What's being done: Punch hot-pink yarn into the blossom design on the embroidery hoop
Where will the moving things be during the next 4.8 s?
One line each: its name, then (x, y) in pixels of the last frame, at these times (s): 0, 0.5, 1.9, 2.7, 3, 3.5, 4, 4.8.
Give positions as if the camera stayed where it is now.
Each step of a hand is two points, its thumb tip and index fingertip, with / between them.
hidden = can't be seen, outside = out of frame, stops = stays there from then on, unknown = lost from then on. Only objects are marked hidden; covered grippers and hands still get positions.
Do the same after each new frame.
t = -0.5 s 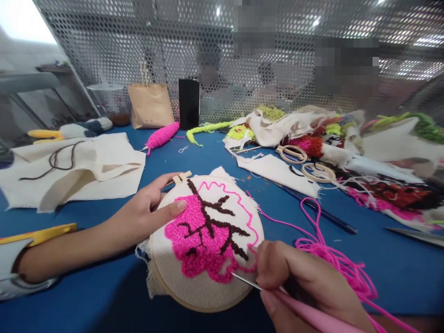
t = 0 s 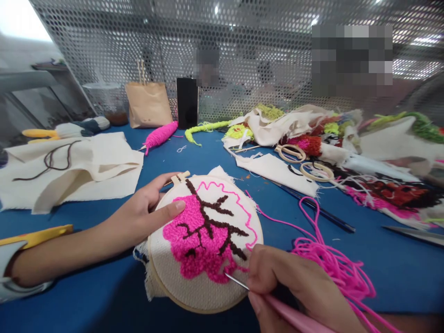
wooden embroidery hoop with blossom design: (205, 241) (198, 230) (202, 211) (202, 209) (201, 210) (206, 212) stops
pink punch needle: (284, 310) outside outside outside outside (310, 324) outside outside
loose bundle of hot-pink yarn: (333, 262) (346, 289) (371, 303) (382, 309) (380, 307) (366, 293) (379, 300) (378, 300)
left hand: (193, 200)/(190, 178) (173, 196)/(172, 165) (188, 208)/(176, 171) (187, 205)/(177, 172) (187, 209)/(177, 172) (187, 211)/(186, 174) stops
right hand: (255, 287)/(269, 304) (230, 283)/(227, 283) (259, 286)/outside (268, 280)/(294, 324) (264, 277)/(286, 314) (253, 260)/(264, 290) (277, 280)/(298, 332) (279, 283)/(285, 324)

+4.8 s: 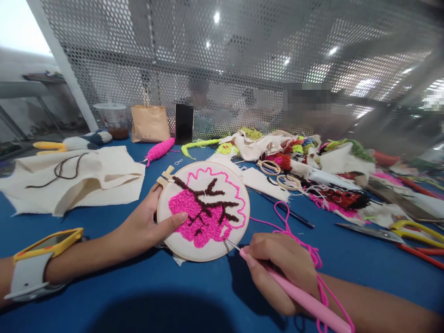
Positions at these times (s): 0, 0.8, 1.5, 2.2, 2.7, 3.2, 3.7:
pink punch needle: (293, 290) (296, 290) (296, 290) (257, 272) (297, 290) (287, 275) (254, 257)
left hand: (191, 210)/(187, 183) (191, 212)/(190, 191) (189, 214)/(189, 194) (190, 216)/(185, 202) (189, 214)/(186, 191) (191, 217)/(187, 197) (195, 213)/(194, 190)
right hand: (254, 255)/(256, 275) (252, 251)/(272, 275) (253, 254)/(271, 278) (227, 246)/(231, 253) (253, 254)/(265, 276) (248, 247)/(263, 267) (222, 243)/(230, 250)

